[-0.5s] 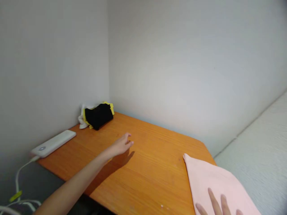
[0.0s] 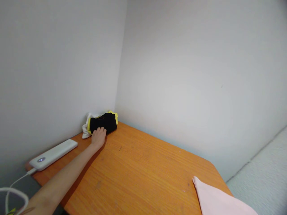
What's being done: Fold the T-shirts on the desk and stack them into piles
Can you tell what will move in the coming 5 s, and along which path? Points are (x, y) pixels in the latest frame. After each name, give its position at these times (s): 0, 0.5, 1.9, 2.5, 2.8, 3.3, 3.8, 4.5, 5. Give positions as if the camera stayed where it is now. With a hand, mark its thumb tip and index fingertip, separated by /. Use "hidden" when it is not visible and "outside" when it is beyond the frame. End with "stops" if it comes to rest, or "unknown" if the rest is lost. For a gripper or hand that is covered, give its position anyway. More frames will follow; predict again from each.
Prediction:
black printed T-shirt: (104, 123) (134, 170) outside outside (130, 190) (132, 176) (126, 177) (116, 176) (110, 178)
left hand: (103, 135)/(107, 133) (124, 170)/(123, 174) (90, 186)/(100, 174) (94, 120)/(94, 107) (129, 134)/(130, 132) (123, 161)/(124, 151) outside (99, 192)/(88, 208) (79, 195)/(79, 201)

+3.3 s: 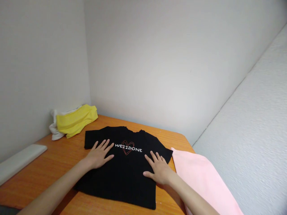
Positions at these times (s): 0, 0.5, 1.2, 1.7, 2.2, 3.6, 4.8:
black printed T-shirt: (126, 164) (120, 167) (108, 170) (102, 174) (101, 177) (104, 174) (109, 189)
left hand: (114, 155)/(114, 144) outside/(152, 201) (92, 191)/(83, 209) (70, 203)/(71, 208) (75, 144)/(70, 147) (113, 154)/(116, 146) (96, 171)/(90, 172)
right hand: (144, 170)/(145, 155) (153, 141)/(155, 146) (117, 126)/(119, 129) (107, 138)/(110, 137) (103, 142)/(105, 136) outside/(72, 194) (125, 175)/(135, 177)

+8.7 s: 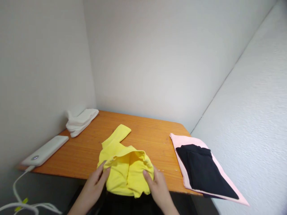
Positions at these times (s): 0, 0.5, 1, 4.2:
yellow T-shirt: (126, 167) (132, 132) (136, 148) (107, 158)
right hand: (146, 172)/(142, 167) (243, 144)/(241, 125) unknown

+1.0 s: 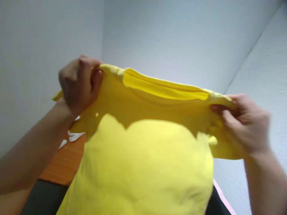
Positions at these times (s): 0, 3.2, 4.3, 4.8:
yellow T-shirt: (146, 152) (112, 166) (119, 163) (118, 172)

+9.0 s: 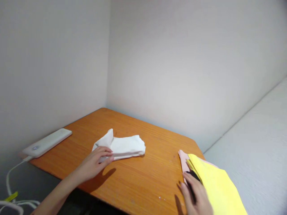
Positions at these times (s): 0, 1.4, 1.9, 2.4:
white T-shirt: (120, 146) hidden (182, 108) hidden
left hand: (112, 157)/(113, 156) (82, 142)/(81, 147) unknown
right hand: (174, 187)/(175, 176) (179, 177)/(173, 179) unknown

